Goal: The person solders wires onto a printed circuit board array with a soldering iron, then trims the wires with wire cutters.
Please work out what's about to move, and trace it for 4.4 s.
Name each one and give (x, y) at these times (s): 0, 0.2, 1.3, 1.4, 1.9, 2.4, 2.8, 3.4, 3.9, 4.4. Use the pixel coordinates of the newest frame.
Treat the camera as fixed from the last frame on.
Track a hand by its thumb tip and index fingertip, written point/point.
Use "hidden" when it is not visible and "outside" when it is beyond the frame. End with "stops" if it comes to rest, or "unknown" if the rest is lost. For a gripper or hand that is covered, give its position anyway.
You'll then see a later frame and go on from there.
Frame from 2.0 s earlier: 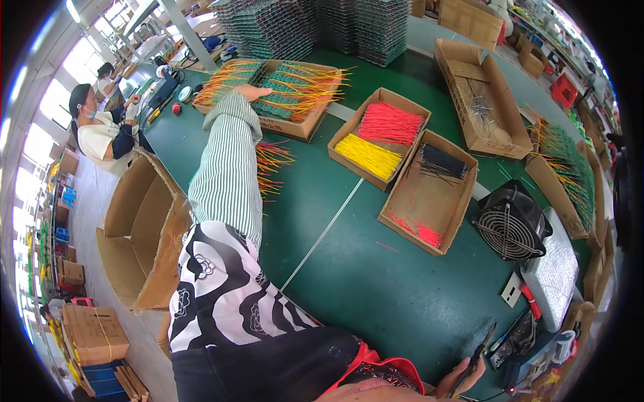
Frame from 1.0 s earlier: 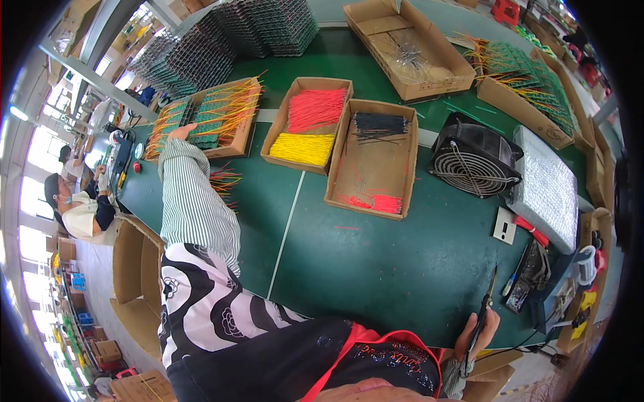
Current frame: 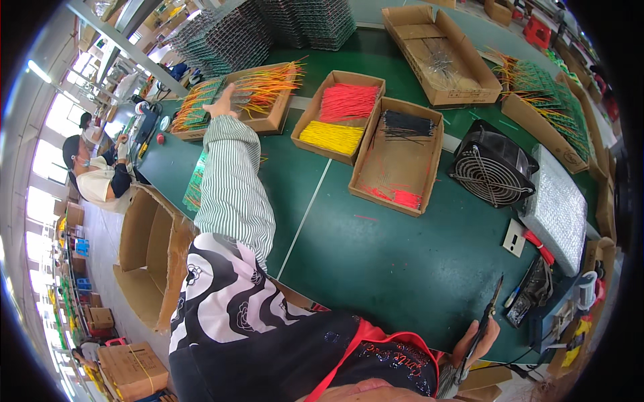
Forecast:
stack of wired green circuit boards: (252, 90) (252, 86) (425, 297) (431, 303) (438, 299) (440, 300) stops
wired green circuit board panel: (197, 107) (197, 107) (197, 107) (197, 107) (197, 107) (197, 107) (197, 107) (198, 104) (196, 98) (220, 62)
left hand: (222, 86)/(204, 108) (230, 84)/(205, 106) (450, 282)/(497, 245) (458, 290)/(496, 264) (451, 268)/(470, 240) (461, 272)/(473, 255) (437, 217)/(449, 197) (194, 119)/(194, 122) (186, 108)/(190, 108) (196, 96)/(198, 97)

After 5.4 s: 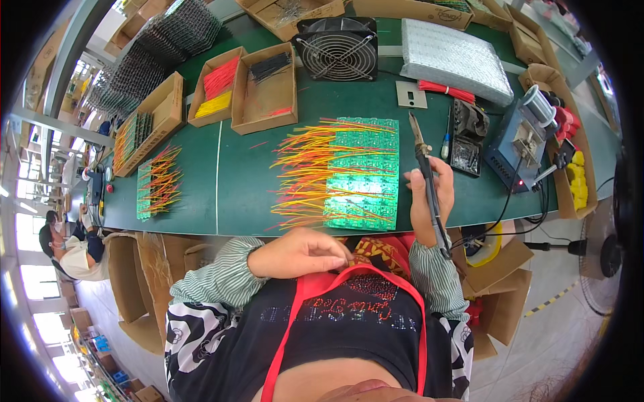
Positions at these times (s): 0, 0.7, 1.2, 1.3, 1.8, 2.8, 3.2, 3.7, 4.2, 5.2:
soldering iron: (425, 166) (404, 155) (414, 154) (413, 157) (410, 162) (415, 158) (408, 158) (407, 158) (423, 163) (433, 157)
bunch of black wires: (270, 66) (270, 66) (270, 66) (270, 66) (270, 66) (277, 62) (283, 62) (281, 63) (276, 62) (309, 125)
left hand: (336, 256)/(343, 256) (331, 185)/(321, 184) (323, 190)/(317, 196) (326, 190)/(322, 198) (334, 190)/(339, 190) (275, 82)/(272, 73) (275, 73)/(274, 68) (272, 69)/(274, 67) (257, 70)/(259, 71) (317, 132)/(314, 127)
right hand: (415, 173)/(428, 158) (388, 167)/(407, 149) (397, 164)/(414, 151) (401, 165)/(416, 155) (398, 172)/(412, 160) (406, 166)/(417, 156) (400, 168)/(411, 156) (398, 168)/(410, 156) (414, 171)/(425, 161) (430, 170)/(442, 157)

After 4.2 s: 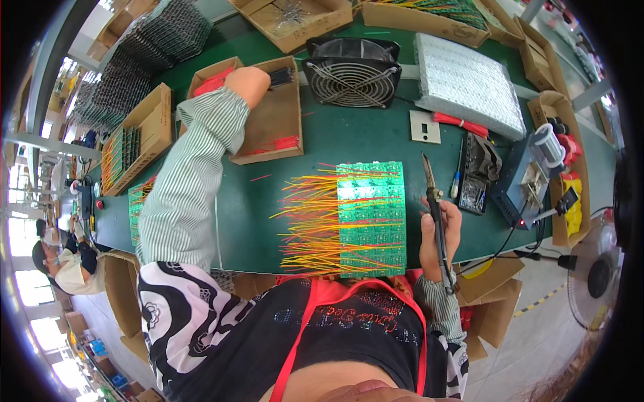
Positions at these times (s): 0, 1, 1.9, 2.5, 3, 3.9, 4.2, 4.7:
soldering iron: (435, 206) (449, 213) (405, 206) (414, 205) (427, 210) (419, 205) (428, 206) (436, 212)
bunch of black wires: (276, 76) (322, 171) (329, 170) (331, 170) (307, 145) (347, 169) (348, 169) (287, 111)
left hand: (254, 87)/(256, 86) (330, 178)/(325, 169) (338, 183)/(333, 176) (338, 184)/(333, 177) (315, 153)/(310, 148) (354, 181)/(345, 176) (354, 182)/(345, 176) (301, 132)/(295, 125)
right hand: (425, 216)/(436, 203) (445, 227)/(457, 213) (402, 214)/(410, 205) (414, 214)/(421, 205) (428, 218)/(434, 209) (419, 211)/(425, 205) (428, 213)/(435, 206) (437, 219)/(443, 211)

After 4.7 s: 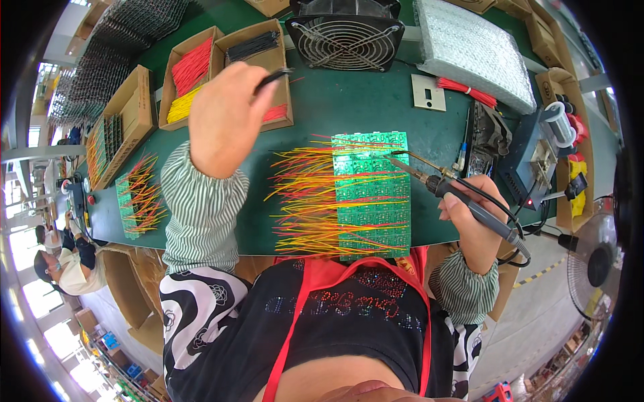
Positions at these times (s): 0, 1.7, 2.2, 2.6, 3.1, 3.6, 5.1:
soldering iron: (445, 190) (463, 192) (465, 193) (466, 194) (461, 211) (446, 220) (423, 214)
bunch of black wires: (271, 78) (383, 141) (384, 142) (384, 141) (353, 172) (345, 177) (322, 171)
left hand: (288, 101)/(281, 94) (383, 149)/(375, 138) (387, 153)/(378, 142) (386, 153)/(377, 142) (342, 177)/(339, 167) (335, 186)/(331, 175) (331, 181)/(322, 172)
right hand: (446, 198)/(453, 188) (465, 198)/(469, 189) unknown

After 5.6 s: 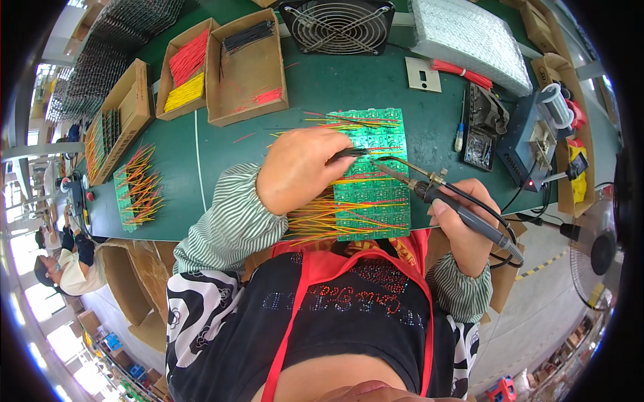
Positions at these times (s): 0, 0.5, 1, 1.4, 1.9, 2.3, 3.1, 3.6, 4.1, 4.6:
soldering iron: (434, 196) (423, 188) (437, 192) (443, 192) (448, 192) (451, 193) (459, 193) (461, 193) (464, 208) (454, 219)
bunch of black wires: (345, 154) (347, 150) (343, 151) (367, 151) (368, 149) (363, 150) (376, 146) (384, 144) (311, 124) (331, 180)
left hand: (350, 160)/(341, 154) (350, 160)/(341, 151) (344, 153)/(334, 149) (367, 158)/(360, 149) (370, 158)/(360, 148) (363, 152)/(356, 143) unknown
right hand: (433, 204)/(442, 194) (423, 196)/(431, 186) (438, 200)/(446, 191) (445, 199)/(453, 191) unknown

